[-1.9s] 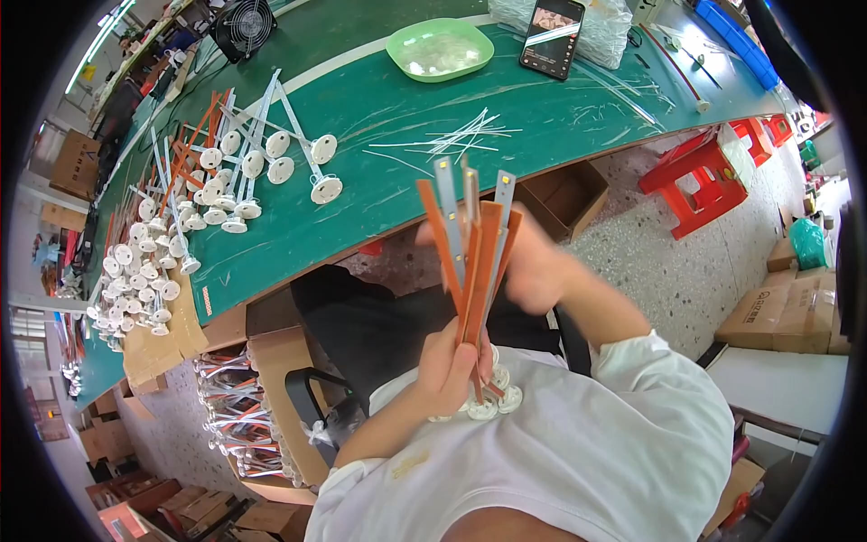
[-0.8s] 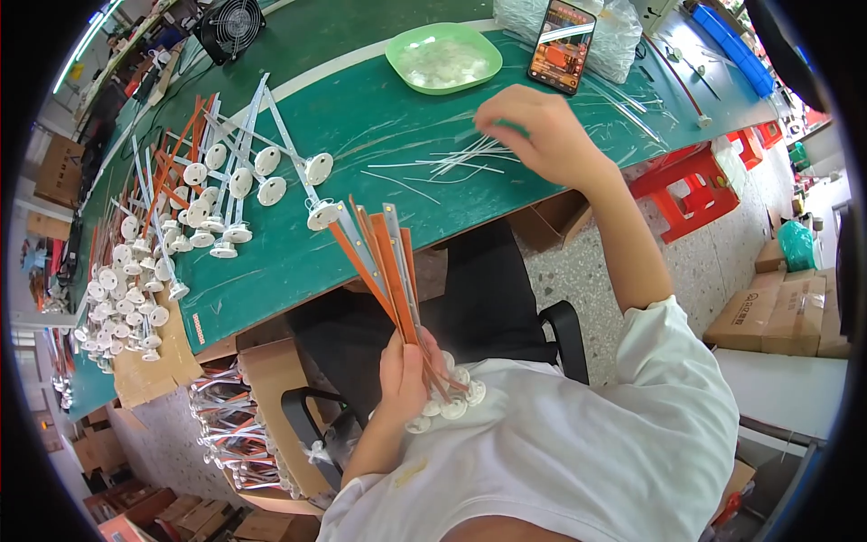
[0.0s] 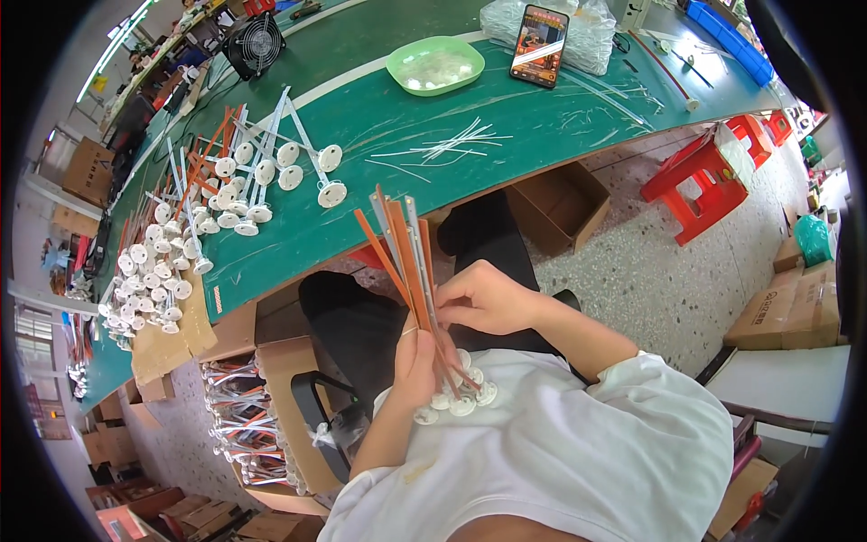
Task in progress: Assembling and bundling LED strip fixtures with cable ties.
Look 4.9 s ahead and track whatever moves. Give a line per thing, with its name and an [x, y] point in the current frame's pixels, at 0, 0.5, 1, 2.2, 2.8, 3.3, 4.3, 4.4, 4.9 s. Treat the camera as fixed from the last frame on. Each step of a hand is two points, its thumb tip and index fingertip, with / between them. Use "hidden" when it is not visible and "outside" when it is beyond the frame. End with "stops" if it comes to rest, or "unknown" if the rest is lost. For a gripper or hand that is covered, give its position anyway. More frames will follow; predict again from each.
large bundle of orange and white LED strips: [425, 312] [420, 319] [424, 318] [421, 293] [418, 292] [425, 308] [436, 318] [442, 319] [444, 316]
thin white cable tie: [417, 328] [413, 339] hidden hidden hidden hidden [437, 335] [444, 336] [444, 338]
left hand: [423, 327]/[432, 292] [424, 332]/[433, 324] [440, 352]/[442, 336] [422, 313]/[456, 309] [422, 302]/[439, 295] [421, 317]/[442, 320] [442, 336]/[457, 317] [437, 333]/[458, 320] [453, 339]/[454, 323]
right hand: [445, 315]/[433, 310] [437, 345]/[430, 332] [448, 359]/[427, 348] [444, 309]/[433, 307] [444, 317]/[429, 300] [457, 352]/[437, 334] [462, 341]/[453, 330] [460, 340]/[457, 332] [470, 345]/[465, 331]

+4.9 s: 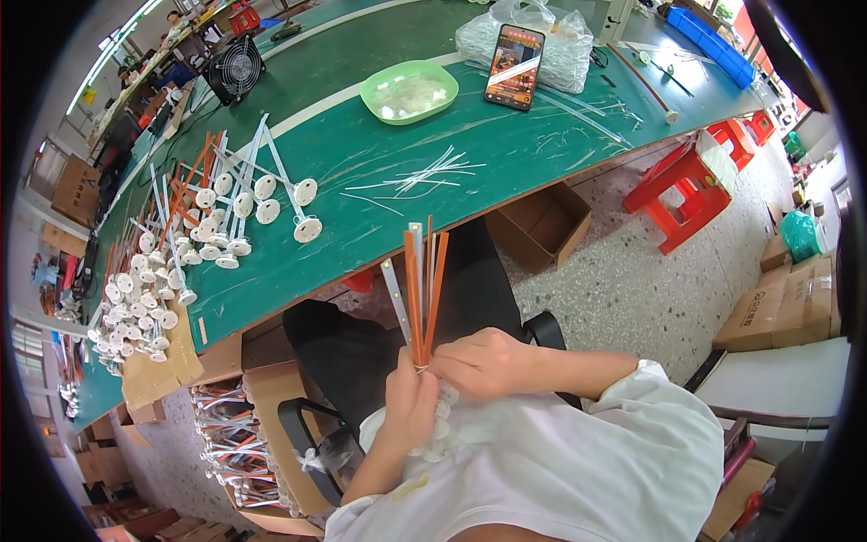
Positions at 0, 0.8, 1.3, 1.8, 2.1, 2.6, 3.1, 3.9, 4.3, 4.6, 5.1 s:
large bundle of orange and white LED strips: [421, 347] [433, 344] [424, 329] [416, 323] [414, 328] [413, 324] [420, 333] [429, 337] [433, 341] [426, 391] [201, 472]
thin white cable tie: [421, 369] [431, 365] [420, 346] [408, 339] [409, 340] [412, 338] [420, 348] [428, 352] [425, 358] hidden hidden
left hand: [431, 369]/[432, 353] [462, 378]/[439, 353] [435, 349]/[421, 338] [413, 345]/[409, 333] [418, 346]/[411, 332] [412, 341]/[403, 326] [422, 348]/[412, 339] [426, 356]/[418, 344] [428, 358]/[422, 344] [434, 422]/[422, 385] [205, 466]/[201, 459]
right hand: [447, 374]/[442, 362] [449, 375]/[452, 365] [437, 352]/[445, 342] [435, 347]/[430, 335] [422, 350]/[429, 349] [427, 346]/[421, 333] [429, 350]/[426, 357] [438, 353]/[434, 352] [436, 367]/[431, 356] [421, 395]/[433, 371] [354, 313]/[368, 327]

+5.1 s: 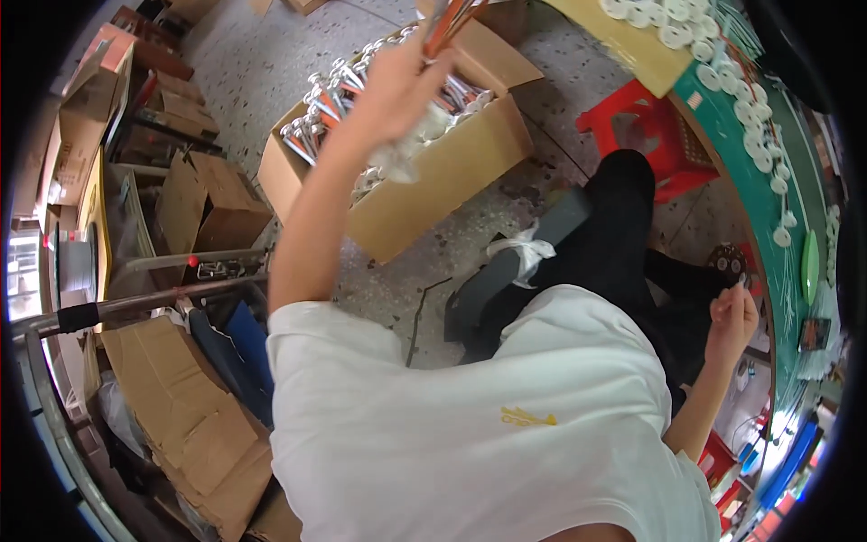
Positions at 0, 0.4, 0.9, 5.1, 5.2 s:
large bundle of orange and white LED strips: [425, 61] [303, 141] [313, 159] hidden hidden
left hand: [454, 68]/[451, 58] [298, 125]/[309, 114] [307, 149]/[314, 141] unknown
right hand: [737, 287]/[727, 299] [726, 279]/[712, 293] [720, 292]/[704, 308] outside/[718, 535] outside/[675, 539]

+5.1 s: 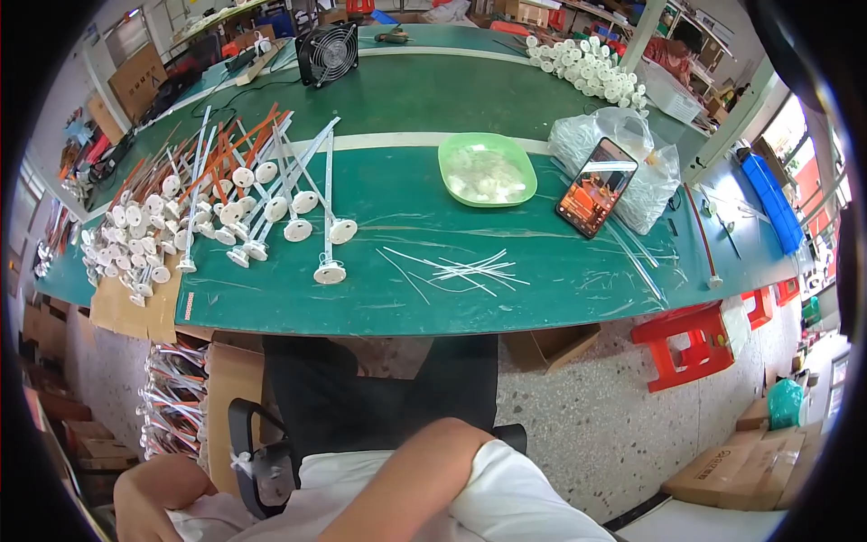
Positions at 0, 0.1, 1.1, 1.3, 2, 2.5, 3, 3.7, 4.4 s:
small bunch of LED strips with round white bases: [320, 194] [320, 194] [320, 194] [320, 194] [320, 194] [320, 194] [320, 194] [324, 182] [305, 172]
left hand: outside outside outside outside outside outside [226, 336]/[202, 321] [339, 170]/[309, 154] [311, 173]/[303, 141]

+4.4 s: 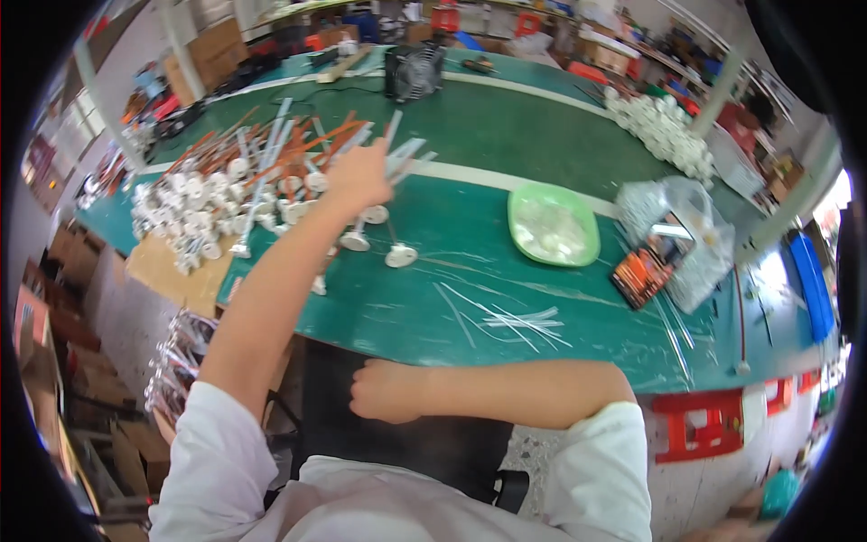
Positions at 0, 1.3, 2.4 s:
small bunch of LED strips with round white bases: [375, 187] [429, 120] [505, 121]
single LED strip with round white base: hidden [350, 250] [351, 191]
left hand: [381, 189]/[378, 156] [432, 135]/[432, 108] [340, 228]/[335, 229]
right hand: [384, 405]/[380, 402] [430, 72]/[447, 96] [464, 89]/[476, 112]

